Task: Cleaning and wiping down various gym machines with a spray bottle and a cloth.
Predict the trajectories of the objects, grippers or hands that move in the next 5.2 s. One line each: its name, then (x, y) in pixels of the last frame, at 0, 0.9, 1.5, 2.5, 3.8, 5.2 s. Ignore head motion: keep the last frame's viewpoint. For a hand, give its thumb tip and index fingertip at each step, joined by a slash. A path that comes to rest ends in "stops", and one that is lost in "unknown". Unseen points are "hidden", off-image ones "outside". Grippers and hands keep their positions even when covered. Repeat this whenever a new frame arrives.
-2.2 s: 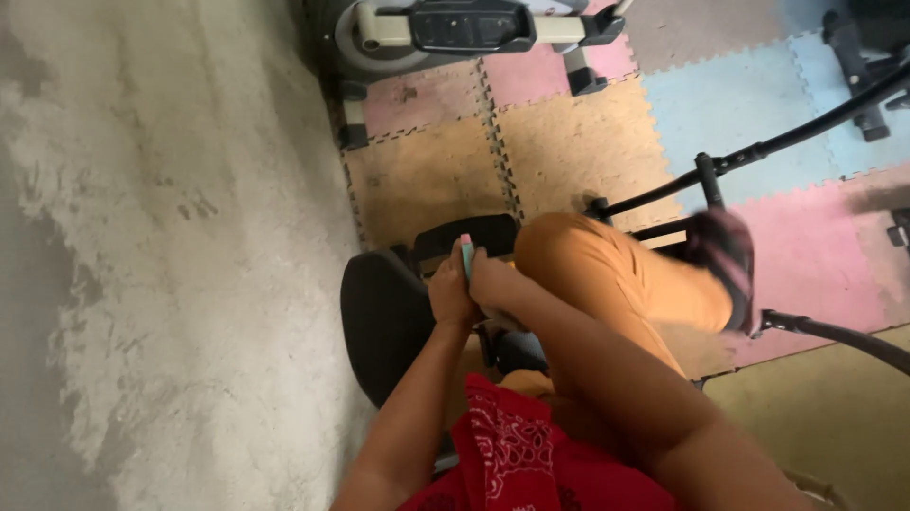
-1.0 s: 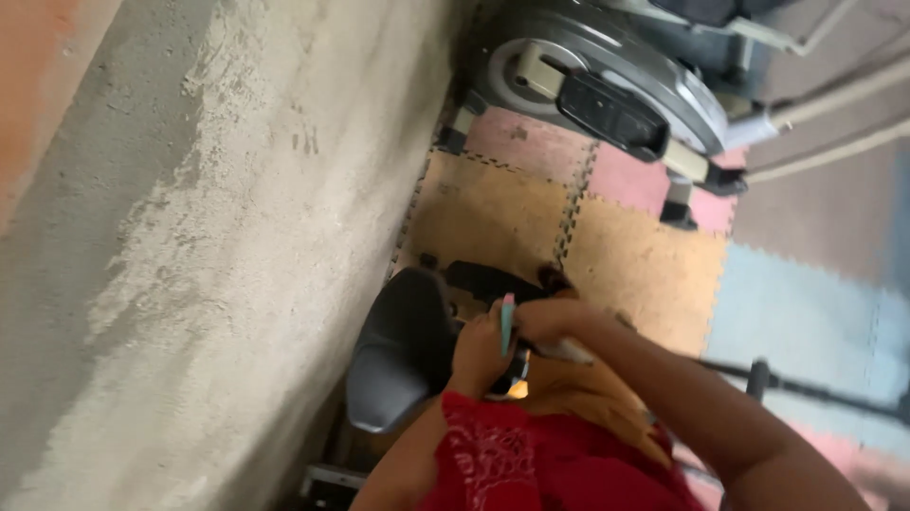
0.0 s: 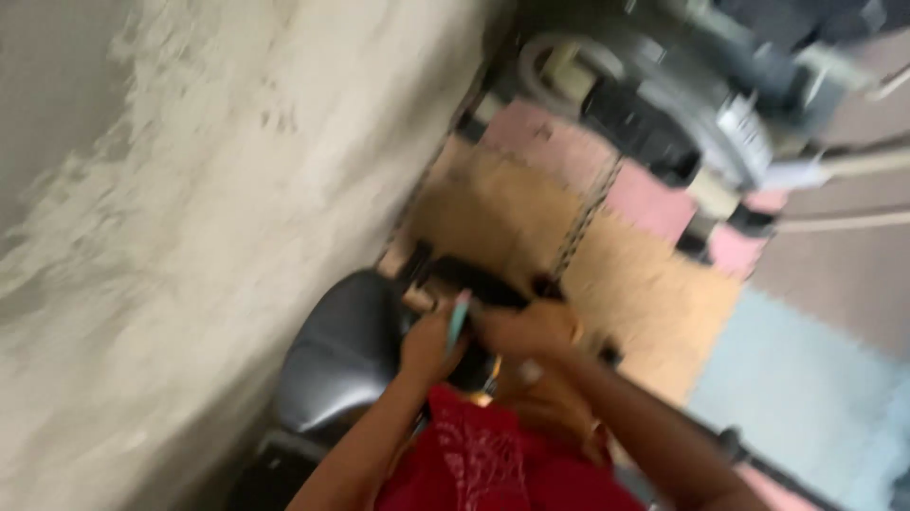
spray bottle with blue trigger head and pink nozzle: (456, 322) (568, 125) (572, 103) (691, 77) (881, 91) outside
white and dark cleaning cloth: (523, 369) (617, 134) (601, 88) (725, 78) (899, 128) outside
left hand: (459, 337)/(457, 295) (574, 131)/(568, 106) (579, 114)/(572, 77) (696, 87)/(708, 49) (887, 100)/(909, 99) outside
right hand: (486, 334)/(476, 323) (624, 117)/(615, 128) (602, 82)/(590, 89) (732, 71)/(713, 74) outside outside

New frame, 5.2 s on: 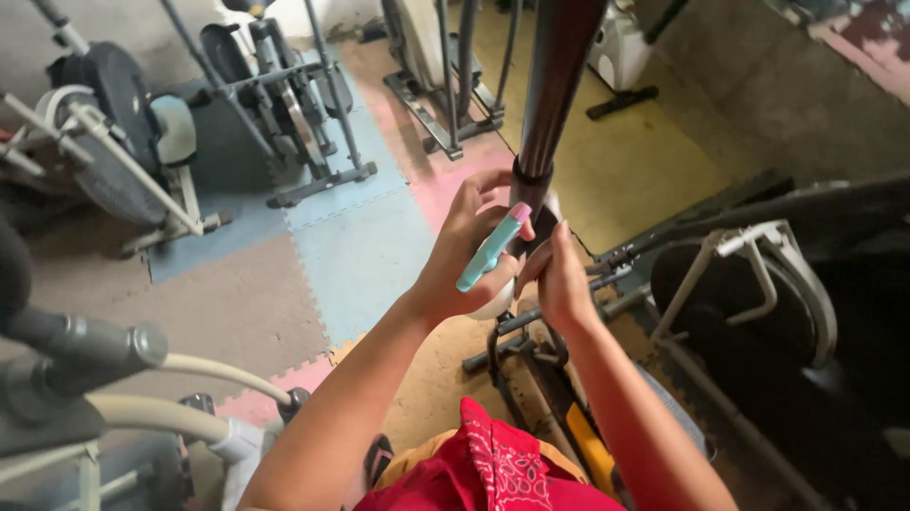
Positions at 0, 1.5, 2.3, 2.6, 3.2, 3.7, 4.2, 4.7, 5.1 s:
spray bottle with blue trigger head and pink nozzle: (491, 260) (500, 318) (510, 325) (513, 324) (514, 328) (503, 362) (483, 420) outside outside
white and dark cleaning cloth: (540, 227) (552, 246) (548, 220) (546, 224) (540, 236) (529, 299) (505, 407) (479, 510) outside
left hand: (510, 255)/(524, 229) (514, 294)/(527, 276) (515, 310)/(521, 277) (518, 308)/(522, 269) (521, 310)/(527, 286) (515, 353)/(518, 334) (489, 425)/(482, 411) outside/(454, 496) outside
right hand: (581, 226)/(531, 228) (571, 252)/(539, 266) (562, 243)/(536, 277) (557, 249)/(533, 279) (548, 245)/(535, 278) (549, 283)/(529, 290) (506, 388)/(486, 378) (487, 494)/(471, 492) outside

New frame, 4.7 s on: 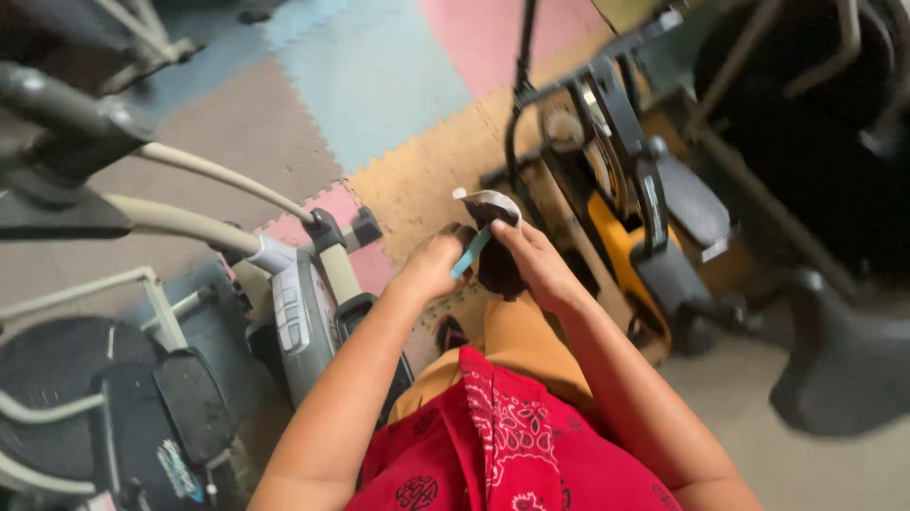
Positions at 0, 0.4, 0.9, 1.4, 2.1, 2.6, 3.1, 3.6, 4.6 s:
spray bottle with blue trigger head and pink nozzle: (468, 255) (554, 299) (719, 350) (795, 341) (783, 339) (791, 339) (782, 340) (778, 341) (823, 374)
white and dark cleaning cloth: (496, 241) (604, 305) (797, 393) (884, 373) (870, 384) (872, 395) (865, 394) (861, 397) (862, 406)
left hand: (465, 271)/(472, 241) (544, 313)/(564, 287) (707, 364)/(754, 355) (782, 349)/(830, 336) (768, 347)/(805, 330) (772, 346)/(809, 330) (764, 350)/(802, 333) (762, 343)/(799, 324) (809, 375)/(849, 364)
right hand: (504, 223)/(487, 228) (603, 310)/(596, 295) (806, 400)/(799, 380) (817, 359)/(862, 342) (834, 348)/(876, 344) (842, 361)/(880, 341) (829, 364)/(859, 337) (824, 366)/(862, 341) (825, 391)/(882, 399)

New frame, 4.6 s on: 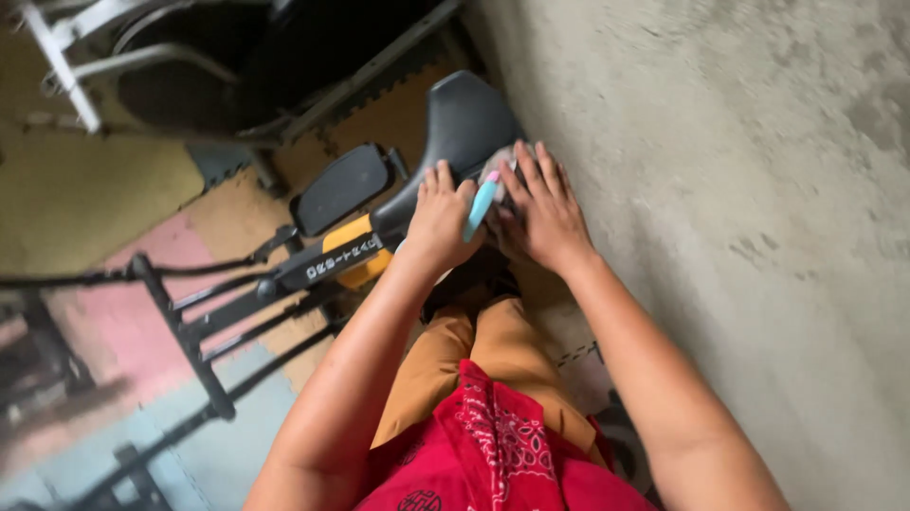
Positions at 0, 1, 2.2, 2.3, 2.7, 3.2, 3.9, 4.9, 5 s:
spray bottle with blue trigger head and pink nozzle: (478, 213) (454, 222) (424, 240) (419, 239) (398, 262) (350, 354) outside outside outside
white and dark cleaning cloth: (509, 187) (507, 198) (474, 139) (451, 146) (477, 167) (374, 294) outside outside outside
left hand: (478, 227)/(468, 185) (461, 228)/(462, 179) (438, 242)/(423, 195) (435, 241)/(417, 201) (412, 258)/(399, 224) (370, 356)/(338, 333) outside outside outside
right hand: (493, 221)/(502, 166) (497, 209)/(524, 163) (433, 166)/(433, 118) (418, 172)/(415, 127) (446, 204)/(429, 165) (359, 266)/(342, 272) outside outside outside

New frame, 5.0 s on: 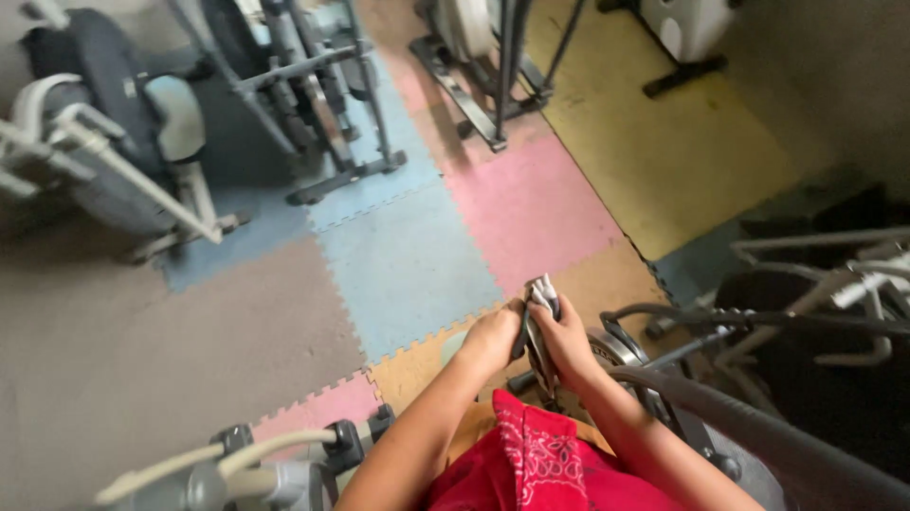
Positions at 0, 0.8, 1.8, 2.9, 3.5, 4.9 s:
spray bottle with blue trigger head and pink nozzle: (461, 345) (555, 246) (723, 67) outside outside outside
white and dark cleaning cloth: (540, 319) (588, 254) (760, 82) outside outside outside
left hand: (517, 335)/(515, 316) (560, 249)/(585, 236) (720, 73)/(749, 60) outside outside outside
right hand: (534, 311)/(532, 303) (599, 231)/(602, 235) (763, 68)/(769, 63) outside outside outside

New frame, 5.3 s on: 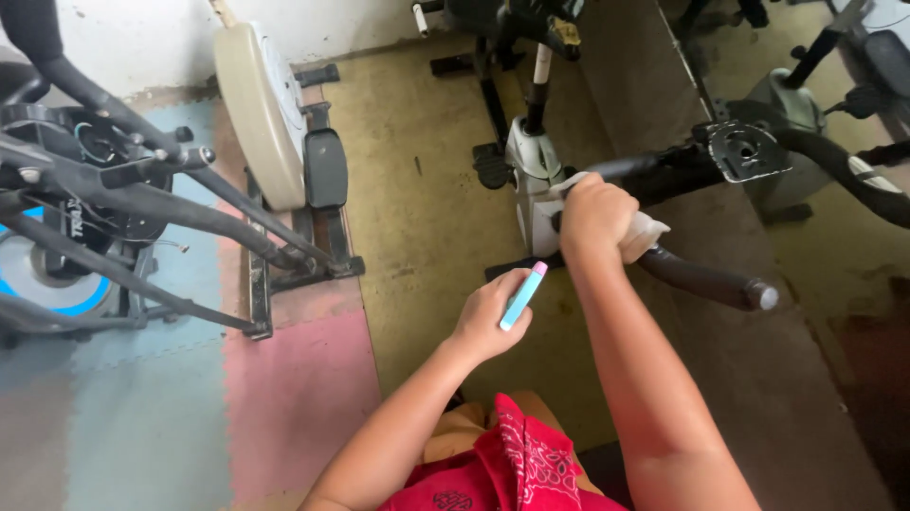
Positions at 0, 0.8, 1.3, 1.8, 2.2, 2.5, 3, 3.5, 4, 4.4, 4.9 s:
spray bottle with blue trigger head and pink nozzle: (520, 299) (578, 245) (618, 209) (594, 200) (593, 205) (589, 207) (580, 215) (580, 213) (579, 228) (574, 229) (595, 277)
white and dark cleaning cloth: (626, 227) (680, 236) (742, 166) (698, 135) (759, 187) (686, 156) (581, 171) (623, 170) (685, 231) (724, 155) (680, 124)
left hand: (524, 303)/(532, 270) (598, 230)/(579, 213) (641, 209)/(606, 192) (634, 214)/(579, 192) (624, 214)/(577, 193) (623, 215)/(575, 192) (615, 217)/(562, 193) (618, 213)/(560, 190) (616, 210)/(563, 189) (613, 207)/(555, 187) (579, 239)/(576, 240)
right hand: (579, 203)/(597, 196) (674, 252)/(678, 238) (702, 174)/(712, 121) (691, 138)/(698, 116) (731, 204)/(737, 172) (677, 181)/(682, 147) (563, 150)/(580, 159) (598, 173)/(596, 153) (706, 221)/(695, 208) (733, 134)/(745, 102) (685, 105)/(691, 103)

